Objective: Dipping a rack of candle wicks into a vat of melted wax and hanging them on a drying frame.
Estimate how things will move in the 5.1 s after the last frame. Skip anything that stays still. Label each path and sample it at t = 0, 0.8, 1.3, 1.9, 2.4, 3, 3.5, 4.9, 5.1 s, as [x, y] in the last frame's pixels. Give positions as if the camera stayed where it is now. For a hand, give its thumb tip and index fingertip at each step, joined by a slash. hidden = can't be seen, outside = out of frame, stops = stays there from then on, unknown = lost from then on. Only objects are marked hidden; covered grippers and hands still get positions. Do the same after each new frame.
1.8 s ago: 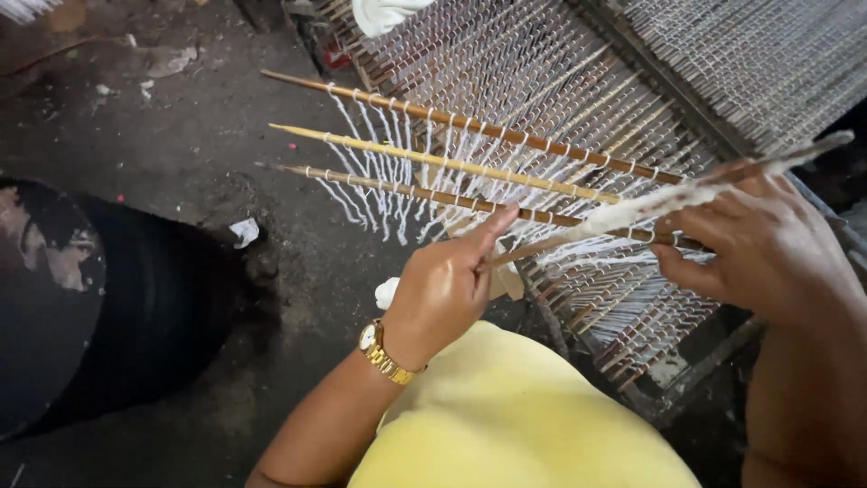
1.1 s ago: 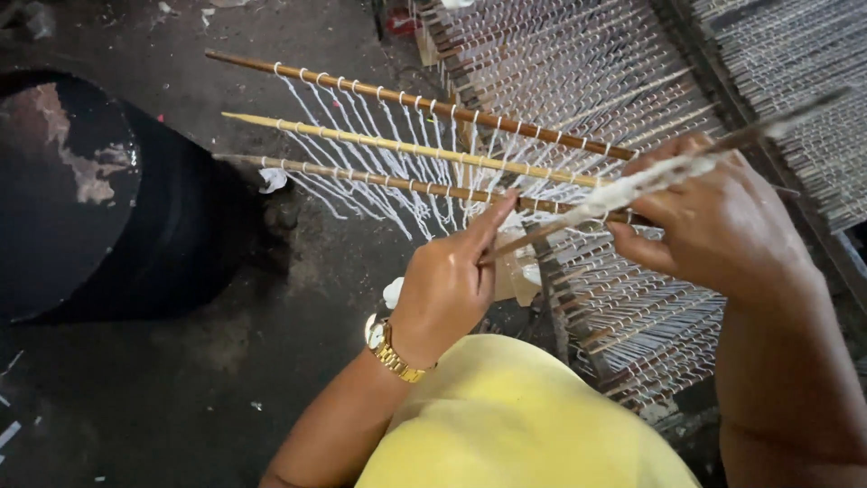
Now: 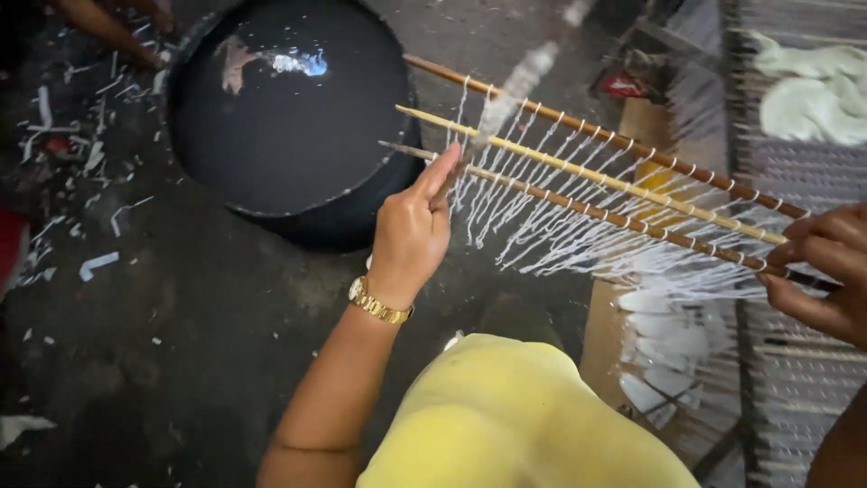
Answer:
bunch of three wooden rods with white wicks: [603, 187] outside outside [265, 40] [254, 130] [247, 114] [211, 13] [245, 71] [246, 71]
wax-coated wooden stick: [508, 102] outside [115, 41] [200, 287] [175, 300] [209, 318] [194, 315] [187, 67] [189, 74]
left hand: [432, 202]/[454, 147] [317, 24]/outside [149, 90]/[153, 69] [211, 303]/[226, 317] [196, 335]/[209, 328] [229, 353]/[242, 345] [214, 336]/[233, 358] [167, 125]/[165, 111] [166, 129]/[166, 117]
right hand: [761, 280]/[772, 263] outside outside [355, 78]/[358, 70] [327, 165]/[330, 162] [333, 146]/[336, 137] [304, 37]/[311, 30] [328, 94]/[338, 85] [332, 96]/[341, 86]

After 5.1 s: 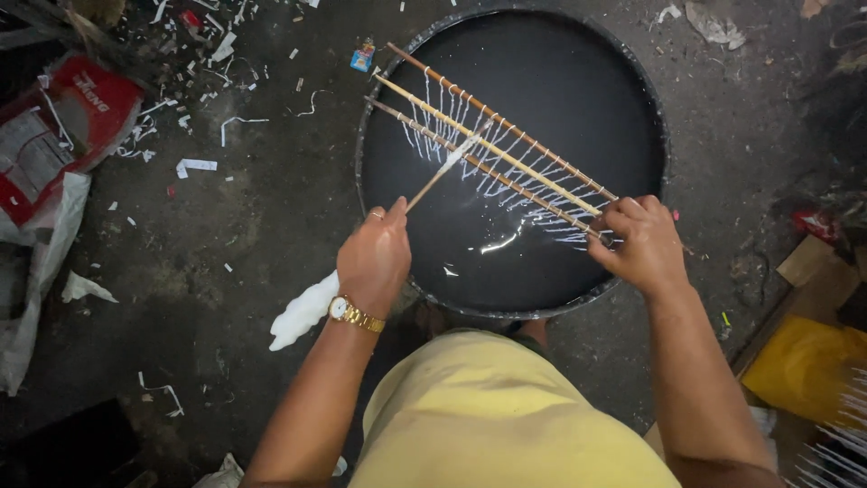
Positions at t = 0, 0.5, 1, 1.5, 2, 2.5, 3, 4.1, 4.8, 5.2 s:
wax-coated wooden stick: [448, 164] [427, 155] [432, 145] [446, 153] [443, 190] [438, 205] [433, 202] [478, 233] [453, 211] [401, 169]
left hand: [400, 224]/[400, 202] [386, 211]/[386, 190] [389, 204]/[389, 185] [398, 212]/[399, 190] [396, 249]/[399, 226] [395, 263]/[398, 241] [392, 259]/[393, 240] [429, 282]/[434, 258] [408, 265]/[411, 244] [374, 227]/[360, 222]
right hand: [587, 240]/[603, 233] [584, 242]/[598, 234] [582, 237]/[596, 232] [582, 238]/[598, 234] [575, 244]/[590, 237] [568, 245]/[584, 238] [565, 246]/[581, 239] stops

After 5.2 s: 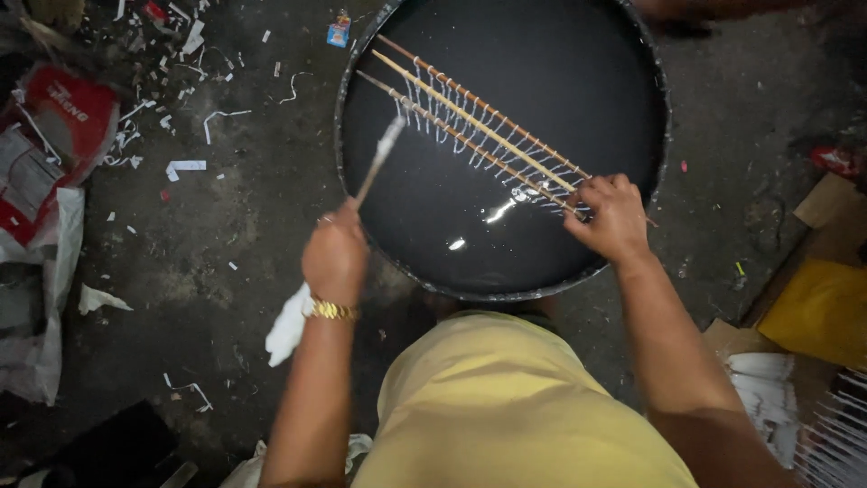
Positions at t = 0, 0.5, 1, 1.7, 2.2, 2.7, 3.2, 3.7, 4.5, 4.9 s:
bunch of three wooden rods with white wicks: [481, 129] [483, 130] [489, 124] [494, 126] [483, 121] [509, 132] [554, 27] [555, 38] outside outside
wax-coated wooden stick: [381, 155] [369, 155] [305, 259] [319, 311] [289, 259] [402, 222] [514, 204] [564, 148] [520, 217] [585, 185]
left hand: [359, 219]/[345, 215] [345, 222]/[343, 206] [304, 312]/[305, 303] [315, 354]/[323, 357] [298, 325]/[297, 312] [374, 294]/[379, 283] [450, 273]/[459, 250] [478, 231]/[483, 202] [448, 266]/[460, 246] [497, 246]/[502, 219]
right hand: [563, 216]/[576, 207] [562, 217]/[575, 210] [561, 211]/[573, 204] [560, 214]/[573, 205] [548, 205]/[561, 196] [586, 194]/[601, 186] [722, 128]/[724, 115] [724, 137]/[718, 123] [800, 92]/[823, 63] [787, 82]/[805, 52]

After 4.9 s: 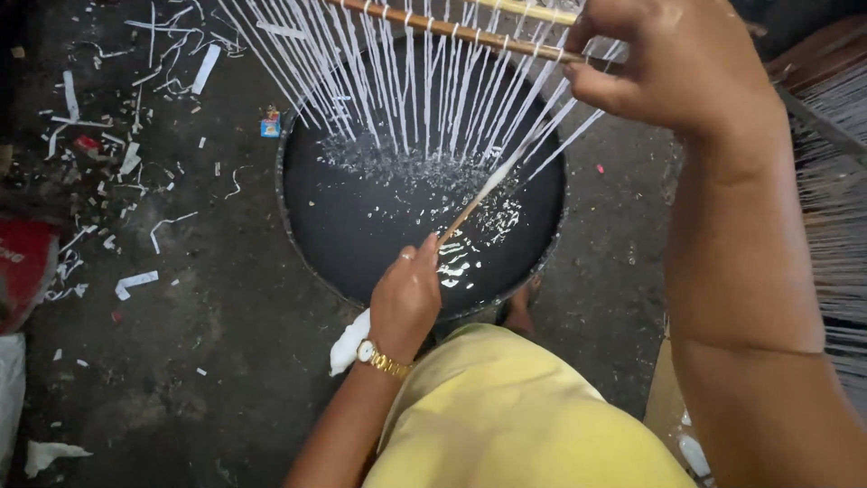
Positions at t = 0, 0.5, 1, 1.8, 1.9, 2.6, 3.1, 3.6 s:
bunch of three wooden rods with white wicks: [440, 30] [446, 23] [445, 34] [467, 21] [462, 25] [470, 18] [463, 37] [479, 40]
wax-coated wooden stick: [488, 188] [441, 239] [434, 149] [395, 168] [398, 143] [413, 224] [442, 122] [439, 197]
left hand: [431, 258]/[431, 235] [393, 293]/[402, 290] [393, 231]/[389, 205] [352, 258]/[347, 233] [354, 243]/[350, 214] [370, 277]/[377, 288] [400, 208]/[394, 180] [405, 255]/[406, 236]
right hand: [580, 74]/[583, 52] [600, 55]/[607, 41] [594, 60]/[602, 42] [609, 51]/[627, 38] [608, 56]/[626, 43] [618, 59]/[638, 40] [618, 85]/[628, 64] [633, 85]/[640, 55]

